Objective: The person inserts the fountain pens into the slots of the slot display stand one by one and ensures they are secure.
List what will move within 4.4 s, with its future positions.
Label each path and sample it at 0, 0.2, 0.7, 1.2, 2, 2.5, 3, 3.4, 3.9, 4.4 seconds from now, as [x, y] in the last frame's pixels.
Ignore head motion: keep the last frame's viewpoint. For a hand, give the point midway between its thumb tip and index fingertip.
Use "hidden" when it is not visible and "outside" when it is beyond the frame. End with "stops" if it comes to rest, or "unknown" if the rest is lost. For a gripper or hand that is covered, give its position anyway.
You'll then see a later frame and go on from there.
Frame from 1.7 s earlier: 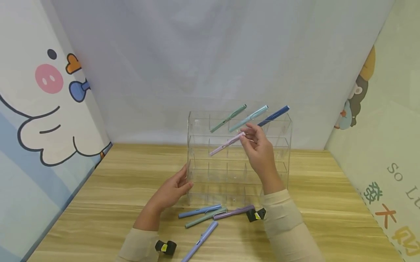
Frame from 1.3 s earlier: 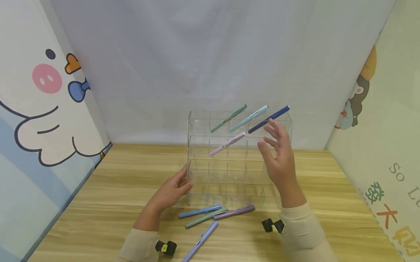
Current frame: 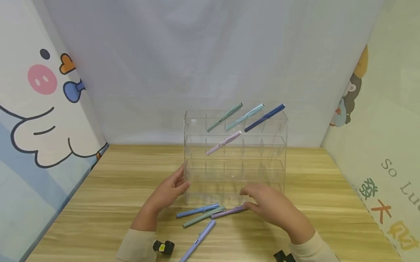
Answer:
purple fountain pen: [230, 212] [231, 211] [232, 213] [235, 215] [236, 214] [239, 212] [232, 214] [231, 214] [239, 198] [253, 193]
right hand: [237, 199] [237, 205] [241, 211] [247, 213] [249, 210] [237, 202] [223, 202] [221, 202] [237, 187] [248, 172]

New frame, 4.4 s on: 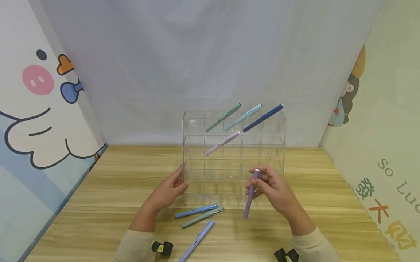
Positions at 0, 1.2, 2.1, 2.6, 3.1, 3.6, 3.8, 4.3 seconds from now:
purple fountain pen: [251, 194] [266, 128] [250, 136] [245, 142] [242, 144] stops
right hand: [247, 173] [267, 117] [255, 124] [250, 128] [246, 131] [247, 133] [249, 130] [281, 129]

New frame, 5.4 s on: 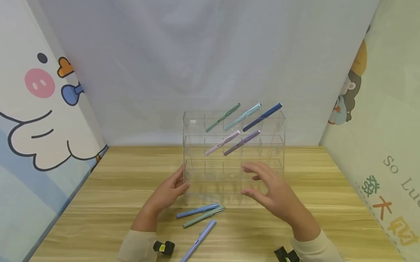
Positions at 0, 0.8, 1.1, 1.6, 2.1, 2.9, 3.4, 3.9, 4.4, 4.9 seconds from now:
lavender-blue fountain pen: [198, 241] [198, 243] [199, 240] [201, 242] [219, 224] [235, 202] [242, 191] [271, 149] [275, 130] [269, 137]
right hand: [238, 176] [207, 225] [211, 226] [219, 227] [224, 209] [227, 191] [237, 173] [275, 135] [283, 119] [275, 126]

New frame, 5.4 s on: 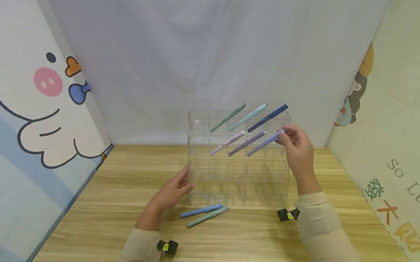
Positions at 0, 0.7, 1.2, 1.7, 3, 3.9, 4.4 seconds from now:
sage green fountain pen: [207, 217] [207, 217] [207, 217] [207, 217] [208, 216] [216, 210] [218, 213]
right hand: [275, 130] [279, 132] [284, 139] [232, 179] [223, 214] [216, 199] [209, 199]

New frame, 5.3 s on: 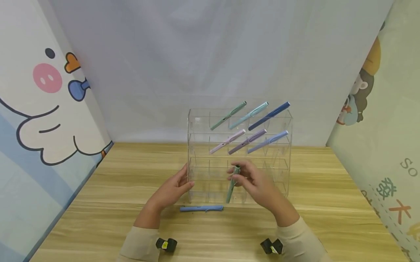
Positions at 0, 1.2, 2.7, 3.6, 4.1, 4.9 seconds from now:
sage green fountain pen: [232, 185] [238, 162] [227, 166] stops
right hand: [228, 168] [248, 154] [236, 160] [258, 147] [223, 168] [202, 198]

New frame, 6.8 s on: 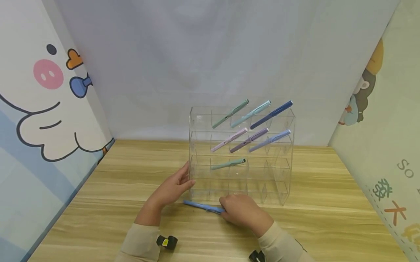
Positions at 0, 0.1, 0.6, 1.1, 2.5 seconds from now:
sky blue fountain pen: [205, 207] [205, 207] [209, 208] [209, 209] [222, 206]
right hand: [222, 207] [223, 206] [226, 208] [224, 209] [218, 195]

